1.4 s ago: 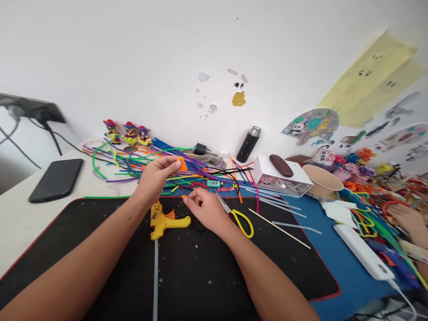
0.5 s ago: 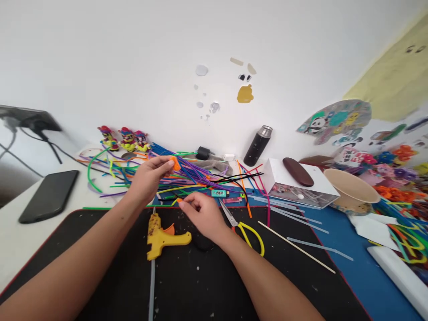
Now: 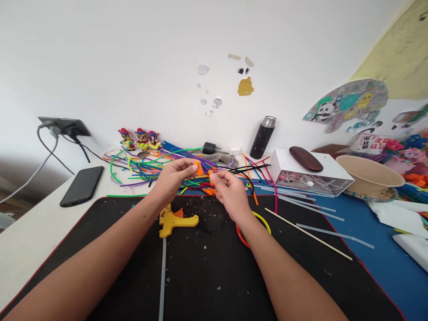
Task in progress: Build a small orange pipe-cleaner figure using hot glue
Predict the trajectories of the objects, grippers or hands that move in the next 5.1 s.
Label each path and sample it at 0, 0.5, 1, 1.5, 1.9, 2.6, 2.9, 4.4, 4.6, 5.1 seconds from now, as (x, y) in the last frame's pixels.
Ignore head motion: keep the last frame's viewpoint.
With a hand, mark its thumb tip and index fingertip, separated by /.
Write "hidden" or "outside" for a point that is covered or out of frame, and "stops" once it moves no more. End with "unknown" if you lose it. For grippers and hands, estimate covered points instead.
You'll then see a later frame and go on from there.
orange pipe-cleaner figure: (198, 169) (208, 178) (208, 179) (207, 180) (208, 181) (207, 183) (207, 184) (206, 183) stops
left hand: (201, 167)/(199, 164) (211, 178)/(208, 173) (210, 177)/(207, 173) (210, 178)/(207, 174) (210, 179)/(206, 176) (213, 182)/(206, 178) (213, 183)/(206, 179) (211, 182)/(206, 180) stops

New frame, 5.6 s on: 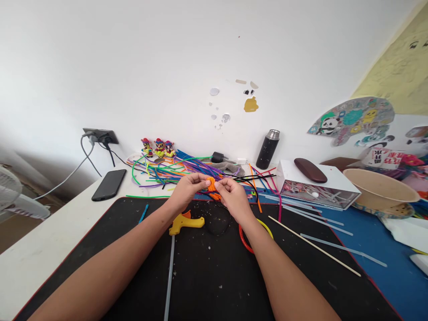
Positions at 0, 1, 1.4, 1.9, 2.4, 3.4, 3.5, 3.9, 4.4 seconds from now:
left hand: (214, 183)/(211, 181) (207, 176)/(206, 174) (212, 183)/(210, 178) (212, 182)/(211, 178) (212, 186)/(211, 178) (211, 187)/(210, 177) (210, 185)/(209, 176) (210, 185)/(209, 177) (208, 180)/(208, 175)
right hand: (214, 181)/(217, 188) (207, 189)/(212, 175) (205, 193)/(209, 176) (207, 192)/(209, 181) (204, 196)/(206, 184) (204, 195)/(206, 182) (204, 195)/(207, 181) (206, 194)/(207, 183) (208, 189)/(210, 178)

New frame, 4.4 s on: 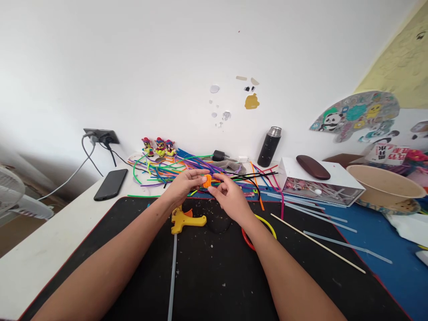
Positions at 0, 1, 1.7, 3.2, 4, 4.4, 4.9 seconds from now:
left hand: (210, 178)/(210, 174) (211, 180)/(207, 178) (212, 181)/(208, 178) (213, 183)/(208, 181) (212, 184)/(207, 179) stops
right hand: (210, 187)/(212, 176) (215, 182)/(212, 187) (215, 182)/(212, 185) (215, 181)/(214, 187) (212, 184)/(213, 180) (211, 186)/(212, 183) (212, 181)/(211, 187)

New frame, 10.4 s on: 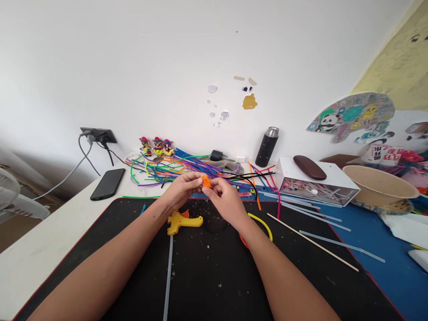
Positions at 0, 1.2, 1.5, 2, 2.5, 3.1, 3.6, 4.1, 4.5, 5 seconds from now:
orange pipe-cleaner figure: (206, 181) (195, 173) (194, 173) (193, 173) (173, 159) (181, 163) (184, 166) stops
short folded orange pipe-cleaner piece: hidden (211, 194) (211, 194) (211, 194) (211, 194) (211, 195) (213, 194) (199, 204) stops
short folded orange pipe-cleaner piece: hidden (217, 193) (217, 193) (217, 193) (217, 193) (215, 193) (216, 194) (208, 202) stops
left hand: (204, 180)/(205, 177) (194, 170)/(195, 170) (190, 170)/(195, 169) (189, 170)/(194, 169) (171, 156)/(172, 159) (178, 160)/(181, 161) (179, 162)/(183, 165) stops
right hand: (203, 188)/(207, 188) (231, 166)/(233, 181) (225, 171)/(226, 184) (224, 175)/(224, 184) (222, 183)/(221, 186) (216, 193)/(218, 193) (218, 195)/(219, 196) (215, 198)/(214, 200) (208, 203)/(209, 200) (212, 204)/(211, 205)

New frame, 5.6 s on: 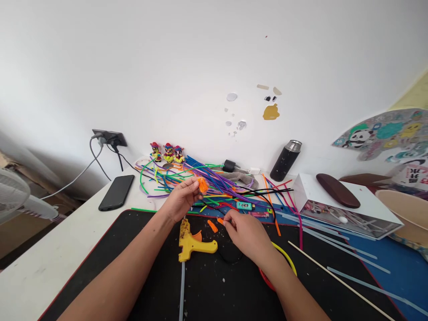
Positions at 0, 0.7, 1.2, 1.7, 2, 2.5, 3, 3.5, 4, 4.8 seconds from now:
orange pipe-cleaner figure: (202, 185) (204, 187) (164, 164) (188, 174) (191, 175) (182, 171) (189, 176) (206, 189) stops
yellow hot glue gun: (192, 244) (192, 244) (192, 244) (190, 244) (191, 244) (197, 230) (224, 205) (239, 202) stops
short folded orange pipe-cleaner piece: (221, 221) (229, 239) stops
left hand: (200, 183)/(202, 183) (202, 184)/(202, 183) (165, 159)/(169, 163) (185, 168)/(187, 172) (188, 170)/(189, 173) (178, 166)/(180, 168) (186, 173)/(188, 172) (205, 188)/(205, 184) stops
right hand: (227, 222)/(226, 225) (237, 211)/(237, 212) (247, 197)/(245, 202) (186, 260)/(194, 234) (193, 256)/(194, 239) (197, 244)/(197, 233) (222, 212)/(218, 217) (233, 204)/(229, 215) (237, 202)/(228, 211) (240, 203)/(228, 213)

